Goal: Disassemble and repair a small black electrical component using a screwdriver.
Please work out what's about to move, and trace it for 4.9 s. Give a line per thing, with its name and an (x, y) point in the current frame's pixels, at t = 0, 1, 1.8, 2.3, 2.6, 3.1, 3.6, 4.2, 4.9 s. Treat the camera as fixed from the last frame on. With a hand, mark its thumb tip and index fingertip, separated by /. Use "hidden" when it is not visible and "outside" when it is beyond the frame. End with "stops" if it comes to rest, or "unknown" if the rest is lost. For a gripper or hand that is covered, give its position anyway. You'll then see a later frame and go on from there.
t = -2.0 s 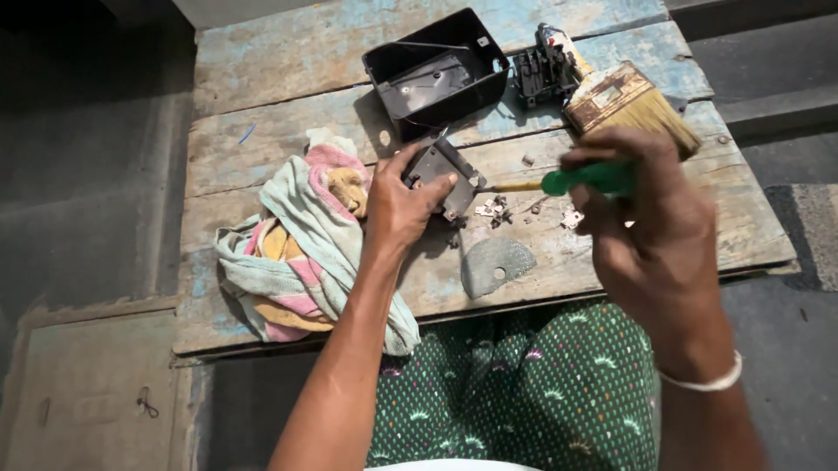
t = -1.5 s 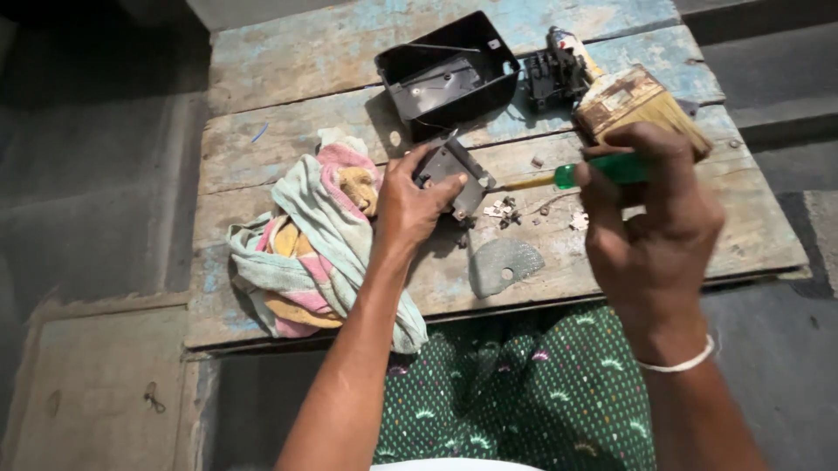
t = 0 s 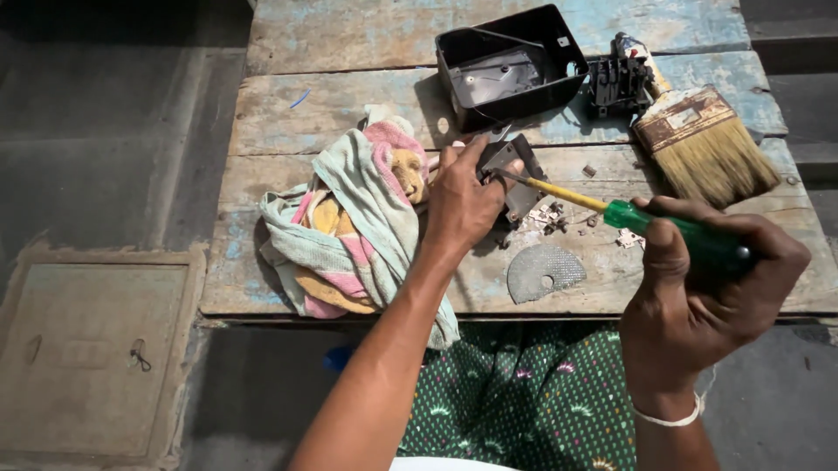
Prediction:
green-handled screwdriver with yellow shaft: (619, 215) (622, 218) (616, 217) (617, 204) (618, 206) (608, 205) (615, 196) (611, 194) (606, 185)
right hand: (658, 226)/(706, 236) (664, 233)/(708, 241) (647, 236)/(711, 226) (651, 207)/(717, 188) (652, 208)/(704, 201) (628, 212)/(679, 197) (659, 188)/(707, 196) (644, 186)/(690, 184) (635, 155)/(672, 123)

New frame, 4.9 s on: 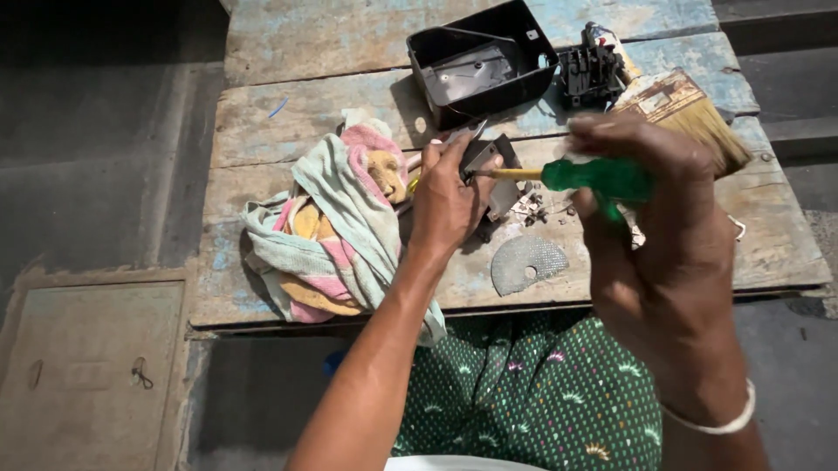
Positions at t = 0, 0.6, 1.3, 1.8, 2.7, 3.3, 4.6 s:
right hand: (586, 144)/(616, 111) (569, 145)/(610, 101) (565, 164)/(605, 114) (584, 154)/(641, 129) (571, 171)/(608, 144) (574, 180)/(587, 143) (590, 172)/(637, 152)

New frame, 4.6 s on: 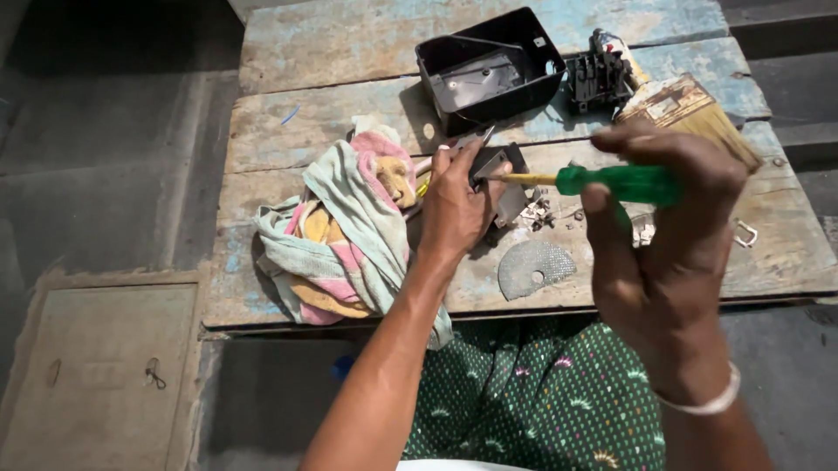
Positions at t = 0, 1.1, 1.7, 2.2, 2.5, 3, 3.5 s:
green-handled screwdriver with yellow shaft: (572, 181) (569, 184) (555, 181) (571, 162) (549, 173) (520, 164) (535, 177)
small black electrical component with metal plate: (501, 183) (501, 188) (501, 188) (507, 189) (502, 189) (504, 196) (498, 200)
right hand: (596, 176)/(643, 156) (589, 175)/(638, 140) (568, 180)/(595, 134) (663, 95)/(616, 121) (660, 120)/(612, 186) (585, 133)/(580, 194) (650, 114)/(607, 162)

